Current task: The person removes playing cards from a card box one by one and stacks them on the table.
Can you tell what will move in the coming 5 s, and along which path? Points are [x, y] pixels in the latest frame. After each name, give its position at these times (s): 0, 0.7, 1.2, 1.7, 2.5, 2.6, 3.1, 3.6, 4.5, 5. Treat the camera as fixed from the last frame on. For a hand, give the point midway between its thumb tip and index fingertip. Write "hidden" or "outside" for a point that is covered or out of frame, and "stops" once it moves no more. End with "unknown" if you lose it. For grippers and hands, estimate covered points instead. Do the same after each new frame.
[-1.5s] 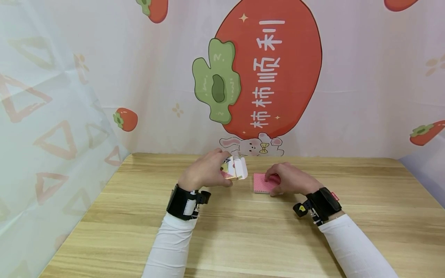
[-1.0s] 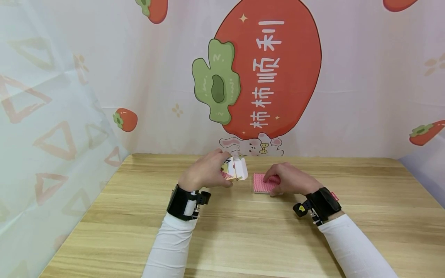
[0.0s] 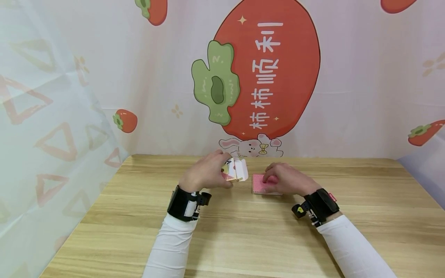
playing card box: [232, 169] [237, 172] [238, 173] [239, 174] [241, 176] [241, 176] [241, 175] [239, 175] [235, 172] [234, 172]
left hand: [228, 174] [233, 176] [235, 177] [237, 179] [241, 181] [241, 181] [240, 180] [239, 179] [236, 175] [234, 175]
right hand: [260, 189] [250, 167] [245, 175] [243, 178] [245, 179] [246, 178] [247, 179] [247, 180] [256, 174] [260, 172]

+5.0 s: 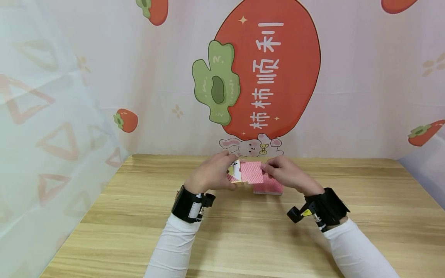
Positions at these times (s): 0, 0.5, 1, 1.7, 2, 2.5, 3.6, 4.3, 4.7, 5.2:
pink-backed playing card: [252, 172] [253, 174] [255, 176] [256, 176] [256, 176] [256, 176] [257, 174] [264, 166] [264, 160] [265, 162]
right hand: [260, 172] [251, 170] [246, 176] [248, 179] [249, 179] [250, 184] [253, 184] [261, 174] [262, 168] [262, 170]

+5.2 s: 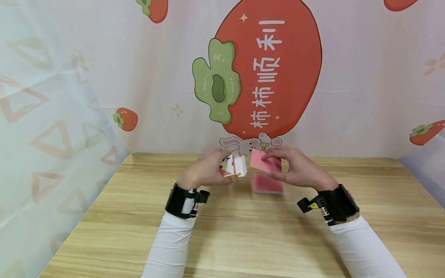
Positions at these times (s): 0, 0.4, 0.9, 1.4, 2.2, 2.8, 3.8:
pink-backed playing card: [266, 161] [268, 165] [268, 174] [268, 177] [267, 180] stops
right hand: [263, 170] [266, 173] [266, 180] [266, 183] [265, 186] stops

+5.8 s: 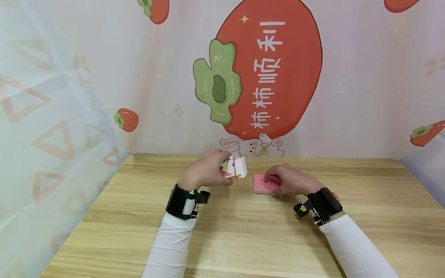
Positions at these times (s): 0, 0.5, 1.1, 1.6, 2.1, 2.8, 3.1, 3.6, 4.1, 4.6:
playing card box: [232, 167] [232, 167] [232, 167] [235, 169] [239, 172] [241, 173] [242, 174] [241, 174] [239, 172] [236, 170]
left hand: [228, 171] [229, 171] [229, 171] [233, 173] [237, 176] [241, 179] [242, 179] [241, 179] [239, 177] [238, 173]
right hand: [265, 189] [263, 190] [261, 184] [254, 168] [245, 175] [247, 178] [248, 179] [249, 180] [251, 179] [253, 175]

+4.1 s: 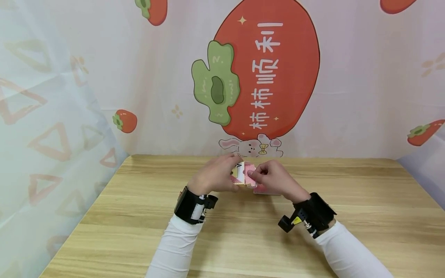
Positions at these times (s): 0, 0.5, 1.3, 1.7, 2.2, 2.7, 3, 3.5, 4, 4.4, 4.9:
right hand: [249, 180] [252, 175] [253, 175] [256, 169] [247, 172] [245, 177] [246, 178] [247, 179] [248, 182] [250, 186] [254, 184]

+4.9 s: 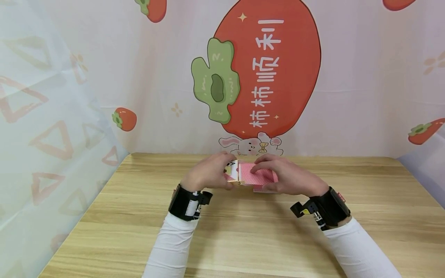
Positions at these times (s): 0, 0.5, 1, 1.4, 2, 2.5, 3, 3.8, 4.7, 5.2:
pink-backed playing card: [257, 174] [262, 169] [266, 162] [267, 164] [268, 172] [268, 176] [267, 179] stops
right hand: [254, 183] [260, 178] [264, 171] [266, 173] [267, 180] [267, 183] [265, 186] stops

